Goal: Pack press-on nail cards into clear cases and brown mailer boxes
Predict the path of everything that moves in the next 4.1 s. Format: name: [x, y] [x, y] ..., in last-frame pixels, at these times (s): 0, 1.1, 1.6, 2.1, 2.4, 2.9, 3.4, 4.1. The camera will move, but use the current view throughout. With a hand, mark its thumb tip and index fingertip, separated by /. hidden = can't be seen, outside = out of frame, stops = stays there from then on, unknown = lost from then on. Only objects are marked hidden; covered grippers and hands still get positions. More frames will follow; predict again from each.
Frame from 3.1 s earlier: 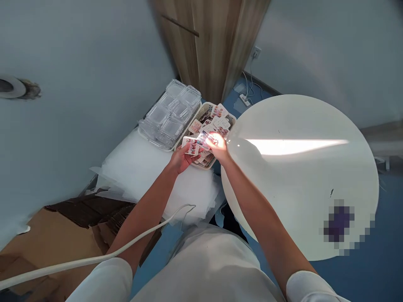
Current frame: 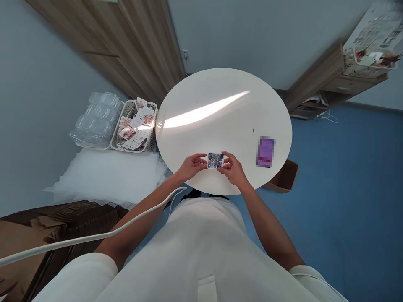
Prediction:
blue press-on nail card: [215, 160] [198, 156] [179, 152] [180, 152] [177, 149] [171, 141] stops
left hand: [207, 165]/[208, 155] [193, 162]/[193, 154] [176, 159]/[178, 153] [177, 159]/[176, 152] [175, 158]/[175, 149] [170, 150]/[168, 142] stops
right hand: [219, 170]/[221, 153] [202, 164]/[204, 150] [184, 159]/[185, 147] [185, 161]/[188, 149] [179, 158]/[186, 147] [170, 152]/[179, 140] [170, 150]/[179, 139] [172, 153]/[180, 142]

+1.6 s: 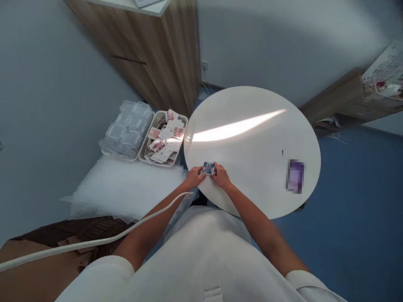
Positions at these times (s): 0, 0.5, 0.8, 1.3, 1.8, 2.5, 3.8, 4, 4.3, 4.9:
blue press-on nail card: [208, 169] [208, 169] [206, 166] [200, 157] stops
left hand: [205, 176]/[205, 169] [205, 176]/[203, 167] [204, 175]/[202, 165] [197, 166]/[195, 156] [197, 165]/[195, 155] [199, 168]/[197, 157] [164, 202]/[162, 191] [152, 197]/[150, 187] [133, 174]/[128, 168] [122, 166]/[113, 156]
right hand: [212, 176]/[213, 163] [213, 178]/[216, 165] [208, 175]/[214, 163] [200, 169]/[207, 156] [200, 167]/[208, 155] [202, 170]/[209, 158] [186, 189]/[186, 182] [169, 189]/[170, 181] [149, 175]/[147, 165] [128, 163]/[117, 160]

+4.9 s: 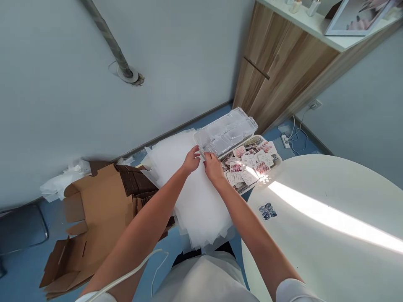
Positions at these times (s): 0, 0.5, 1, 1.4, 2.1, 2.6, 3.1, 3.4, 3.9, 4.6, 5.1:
clear hinged plastic case: [202, 154] [199, 152] [217, 203] [249, 277] outside outside outside outside outside outside outside
left hand: [199, 160]/[198, 146] [196, 160]/[197, 147] [211, 204]/[210, 185] [237, 279]/[239, 258] outside outside outside outside outside outside outside
right hand: [206, 162]/[201, 154] [206, 161]/[202, 156] [227, 217]/[234, 208] outside/[269, 286] outside outside outside outside outside outside outside

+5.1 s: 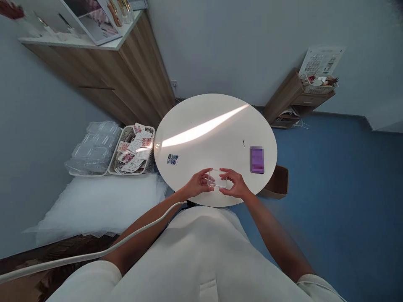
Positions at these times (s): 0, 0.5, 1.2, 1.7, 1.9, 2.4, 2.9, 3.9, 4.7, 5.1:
blue press-on nail card: [173, 159] [173, 159] [173, 159] [173, 159] [173, 159] [173, 159] [173, 159] [173, 159] [173, 161] [176, 174]
clear hinged plastic case: [217, 179] [217, 174] [218, 175] [218, 181] [217, 182] [219, 174] stops
left hand: [213, 191]/[214, 170] [214, 186]/[213, 166] [212, 191]/[213, 179] [208, 174]/[207, 173] [211, 169]/[210, 167] [215, 182]/[216, 179] [215, 186]/[216, 180] [215, 188]/[214, 178] [172, 168]/[169, 154] [173, 179]/[174, 168]
right hand: [221, 192]/[220, 179] [223, 182]/[223, 172] [225, 171]/[225, 164] [231, 175]/[228, 169] [226, 177]/[223, 177] [224, 178]/[222, 178] [223, 188]/[224, 177] [224, 188]/[224, 178] [181, 174]/[183, 166] [181, 180]/[181, 167]

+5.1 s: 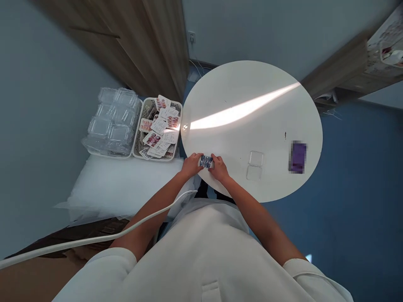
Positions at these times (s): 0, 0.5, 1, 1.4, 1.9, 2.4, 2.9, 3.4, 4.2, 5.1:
blue press-on nail card: [206, 162] [206, 165] [214, 168] [230, 173] [249, 179] [257, 175] [254, 173] [254, 173] [255, 180] [257, 192]
clear hinged plastic case: [255, 165] [255, 165] [255, 165] [255, 165] [255, 165] [255, 165] [255, 165] [255, 166] [256, 174] [259, 183]
left hand: [203, 167]/[204, 155] [202, 171]/[203, 155] [208, 172]/[208, 163] [223, 177]/[223, 169] [241, 188]/[242, 170] [250, 183]/[250, 169] [246, 178]/[249, 167] [247, 179]/[249, 167] [252, 181]/[248, 174] [248, 193]/[249, 185]
right hand: [211, 169]/[211, 155] [211, 171]/[211, 160] [218, 171]/[220, 161] [233, 183]/[238, 165] [251, 189]/[255, 172] [258, 184]/[259, 169] [256, 180]/[257, 167] [256, 182]/[257, 167] [260, 186]/[260, 175] [270, 180]/[263, 174]

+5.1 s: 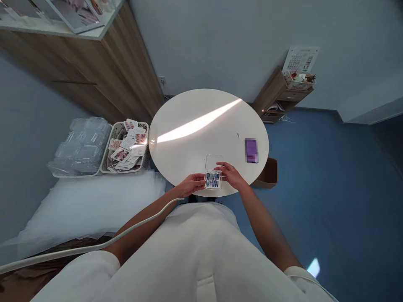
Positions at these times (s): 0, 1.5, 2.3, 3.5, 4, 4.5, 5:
blue press-on nail card: [213, 180] [203, 175] [207, 172] [217, 170] [205, 171] [176, 169] [168, 165]
clear hinged plastic case: [213, 172] [203, 174] [207, 172] [217, 169] [205, 170] [175, 169] [167, 165]
left hand: [206, 183]/[208, 177] [198, 180]/[199, 178] [202, 178]/[201, 178] [216, 178]/[211, 163] [204, 179]/[198, 166] [175, 177]/[170, 166] [165, 174]/[162, 163]
right hand: [221, 168]/[217, 165] [209, 175]/[209, 164] [212, 175]/[212, 169] [223, 178]/[221, 161] [210, 179]/[209, 163] [181, 176]/[182, 161] [175, 172]/[175, 159]

